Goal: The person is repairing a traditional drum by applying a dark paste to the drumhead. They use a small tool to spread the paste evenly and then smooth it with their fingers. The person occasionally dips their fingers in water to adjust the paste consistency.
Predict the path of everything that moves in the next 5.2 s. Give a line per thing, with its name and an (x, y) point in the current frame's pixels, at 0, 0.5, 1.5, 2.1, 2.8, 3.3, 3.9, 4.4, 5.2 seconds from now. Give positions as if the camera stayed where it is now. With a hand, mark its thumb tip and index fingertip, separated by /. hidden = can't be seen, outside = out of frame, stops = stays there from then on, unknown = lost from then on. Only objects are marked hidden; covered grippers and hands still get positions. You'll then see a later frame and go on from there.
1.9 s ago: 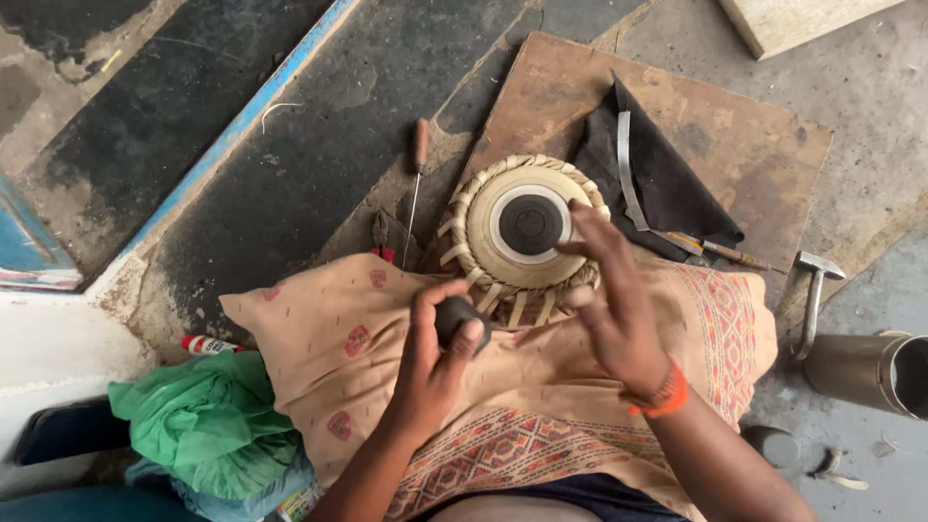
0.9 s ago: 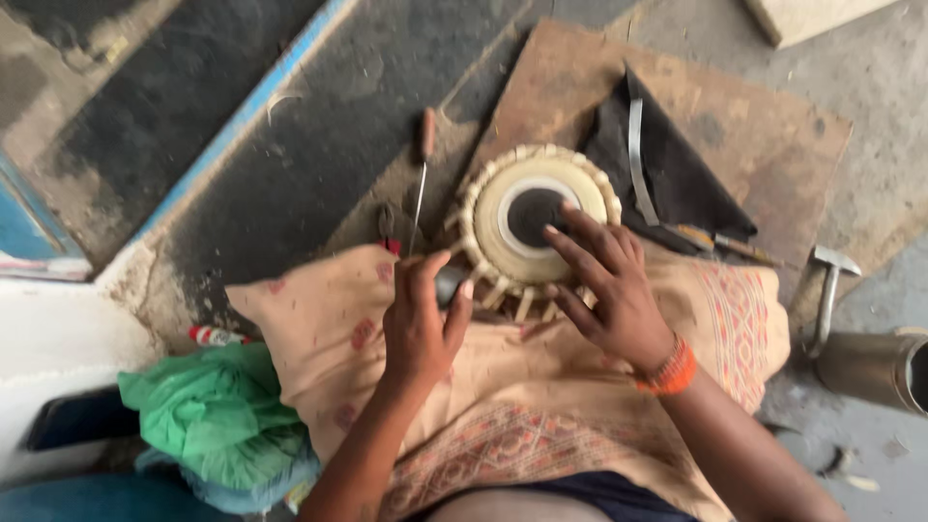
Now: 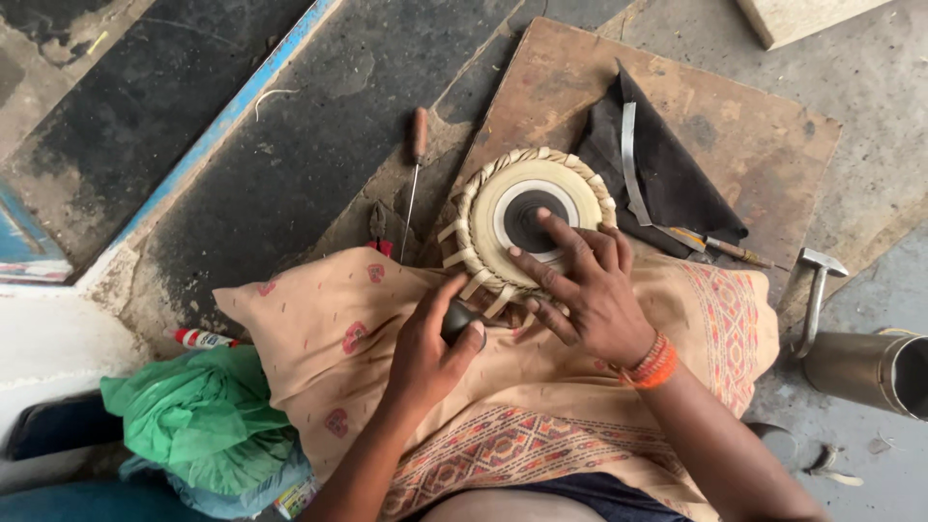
smooth black stone: (461, 323) (491, 340) hidden (461, 284) (491, 359) (461, 301) (448, 284) (450, 300) (454, 308)
left hand: (480, 326)/(463, 274) (515, 350)/(500, 297) (532, 313)/(519, 278) (479, 284)/(466, 255) (512, 367)/(504, 314) (486, 314)/(448, 270) (472, 291)/(437, 266) (469, 304)/(450, 260) (472, 314)/(454, 272)
right hand: (546, 297)/(536, 247) (562, 259)/(555, 204) (546, 298)/(535, 245) (543, 308)/(539, 249) (584, 244)/(599, 186) (596, 289)/(605, 207) (591, 282)/(629, 204) (619, 273)/(613, 205) (555, 300)/(563, 228)

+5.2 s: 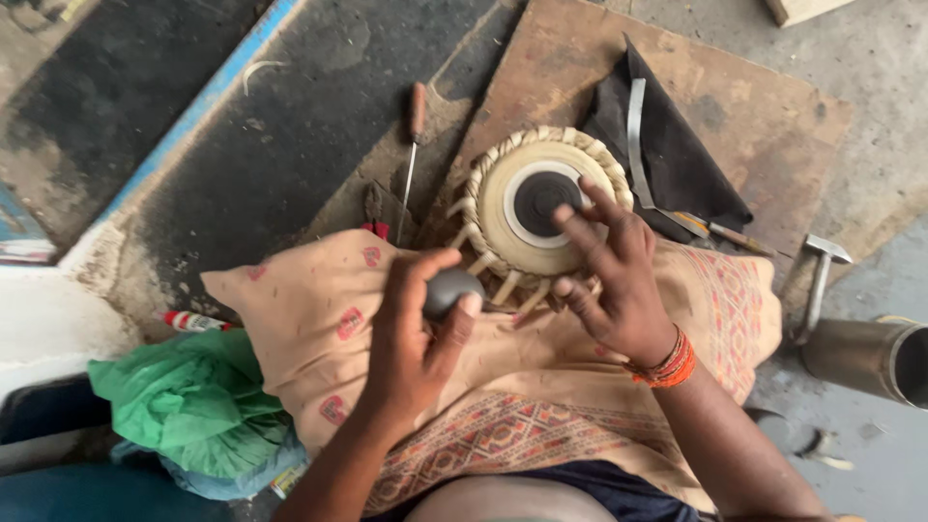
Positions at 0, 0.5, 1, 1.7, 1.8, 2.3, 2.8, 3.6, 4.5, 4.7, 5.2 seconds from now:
smooth black stone: (452, 293) (433, 267) (491, 353) (511, 306) (514, 299) (477, 275) (475, 310) (478, 272) (405, 235) (401, 218) (406, 195)
left hand: (471, 299)/(453, 256) (461, 268)/(438, 224) (512, 366)/(506, 316) (541, 310)/(532, 273) (532, 306)/(518, 274) (498, 280)/(484, 246) (498, 321)/(484, 276) (515, 287)/(504, 255) (422, 233)/(410, 208) (393, 178)/(403, 189) (400, 162)/(412, 173)
right hand: (556, 285)/(566, 211) (586, 258)/(600, 189) (595, 219)/(613, 157) (553, 281)/(538, 231) (548, 276)/(546, 217) (547, 283)/(538, 228) (548, 277)/(543, 213) (541, 290)/(536, 233) (550, 278)/(560, 213) (636, 266)/(626, 172) (555, 328)/(542, 278)

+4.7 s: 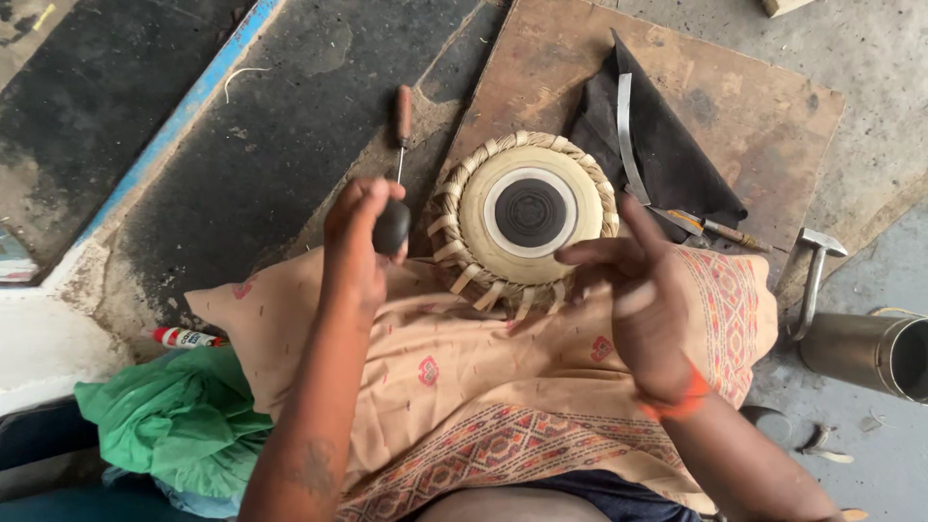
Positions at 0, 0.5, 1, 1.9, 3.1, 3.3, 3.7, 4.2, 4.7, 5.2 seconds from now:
smooth black stone: (390, 226) (396, 201) (396, 215) (398, 223) (393, 223) (388, 221) (387, 210) (437, 156) hidden hidden
left hand: (380, 186)/(392, 196) (388, 168)/(401, 179) (386, 181)/(397, 190) (389, 188)/(404, 194) (380, 188)/(392, 179) (376, 187)/(390, 178) (380, 173)/(392, 164) (452, 102)/(449, 95) (493, 94)/(483, 86) (526, 162)/(524, 144)
right hand: (629, 273)/(617, 174) (550, 334)/(535, 284) (568, 350)/(551, 297) (616, 323)/(595, 244) (565, 302)/(573, 212) (549, 306)/(547, 233) (509, 331)/(489, 256) (526, 278)/(503, 226) (520, 278)/(513, 223) (512, 292)/(574, 177)

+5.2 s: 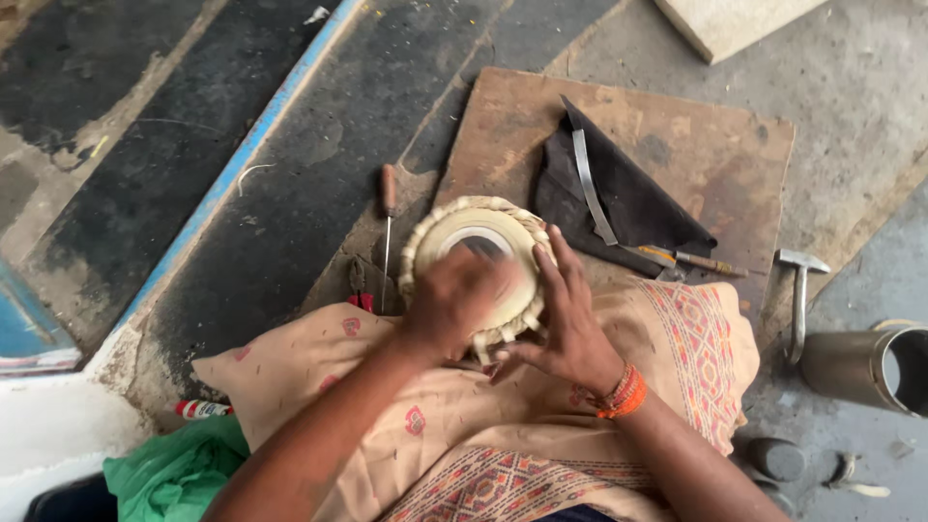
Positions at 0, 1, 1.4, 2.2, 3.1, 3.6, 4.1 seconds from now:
small tabla drum with laced rim: (474, 273) (416, 261) (427, 262) (442, 260) (440, 259) (448, 262) (467, 267)
left hand: (487, 221)/(483, 206) (445, 187)/(441, 176) (452, 165)/(454, 152) (470, 210)/(471, 199) (420, 211)/(425, 202) (461, 196)/(461, 181) (537, 220)/(545, 194)
right hand: (489, 340)/(531, 229) (432, 324)/(472, 206) (447, 323)/(491, 210) (463, 329)/(516, 216) (461, 330)/(513, 213) (470, 335)/(523, 222) (489, 344)/(549, 239)

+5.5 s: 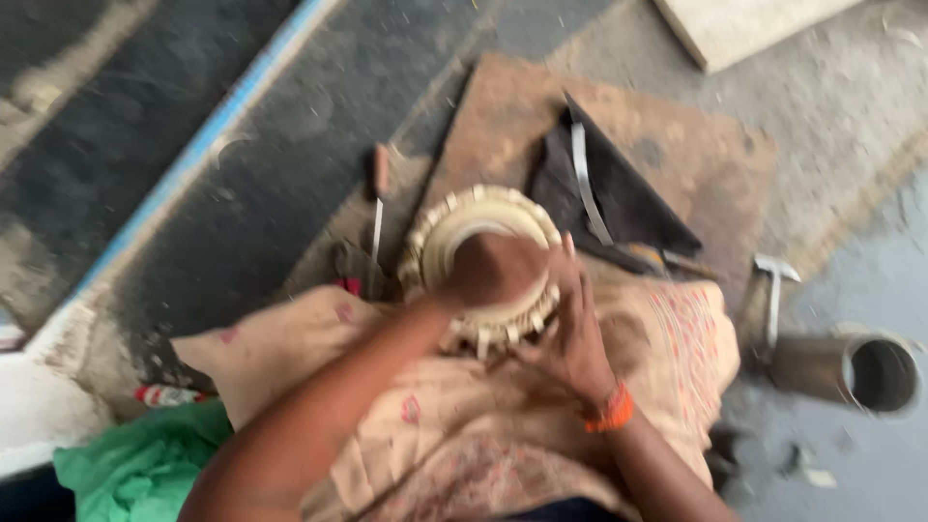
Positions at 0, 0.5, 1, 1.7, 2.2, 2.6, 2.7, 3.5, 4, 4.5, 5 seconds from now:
small tabla drum with laced rim: (483, 265) (479, 272) (504, 265) (505, 265) (498, 274) (505, 269) (502, 272) stops
left hand: (556, 254)/(567, 197) (539, 217)/(543, 155) (476, 196)/(492, 186) (470, 208)/(481, 199) (470, 205)/(461, 205) (474, 207)/(462, 209) (475, 204)/(464, 206) (458, 198)/(444, 216) (439, 206)/(417, 209) (454, 223)/(466, 195) (453, 221)/(458, 195)
right hand: (497, 347)/(560, 245) (505, 288)/(532, 228) (506, 218)/(506, 190) (475, 314)/(460, 294) (502, 257)/(496, 233) (488, 305)/(478, 283) (506, 253)/(503, 230) (461, 306)/(450, 286) (466, 282)/(456, 262) (482, 232)/(480, 211) (449, 268)/(444, 248)

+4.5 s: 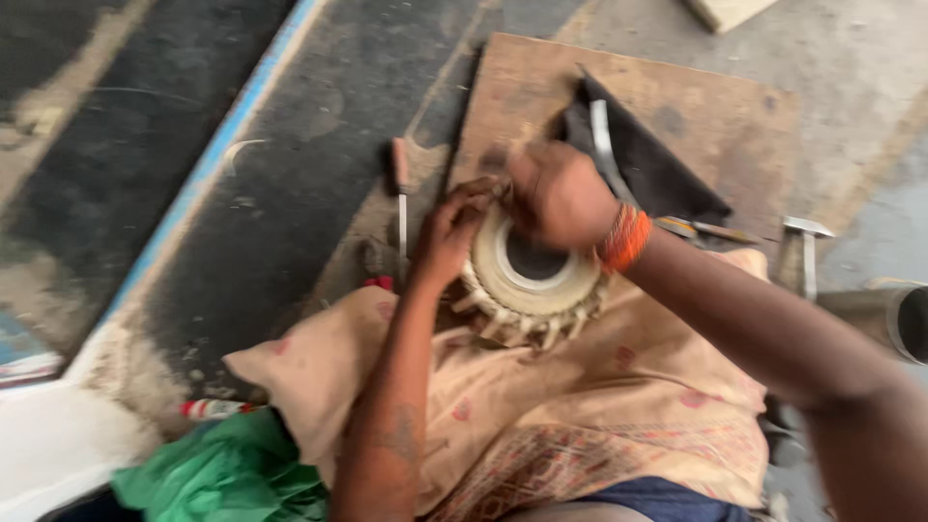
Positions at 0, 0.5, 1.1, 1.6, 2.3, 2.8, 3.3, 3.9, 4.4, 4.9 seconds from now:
smooth black stone: hidden hidden hidden hidden hidden hidden hidden (542, 424) (500, 419) (469, 344)
left hand: (480, 211)/(488, 182) (479, 209)/(481, 182) (470, 203)/(479, 185) (473, 204)/(484, 184) (471, 204)/(483, 183) (467, 204)/(480, 181) (467, 188)/(471, 168) (561, 414)/(553, 400) (523, 402)/(514, 393) (507, 339)/(432, 279)
right hand: (511, 217)/(507, 197) (481, 257)/(474, 237) (481, 252)/(476, 232) (505, 307)/(496, 288) (502, 256)/(498, 238) (470, 309)/(462, 291) (471, 242)/(471, 224) (594, 323)/(575, 244) (560, 311)/(558, 238) (568, 303)/(543, 247)

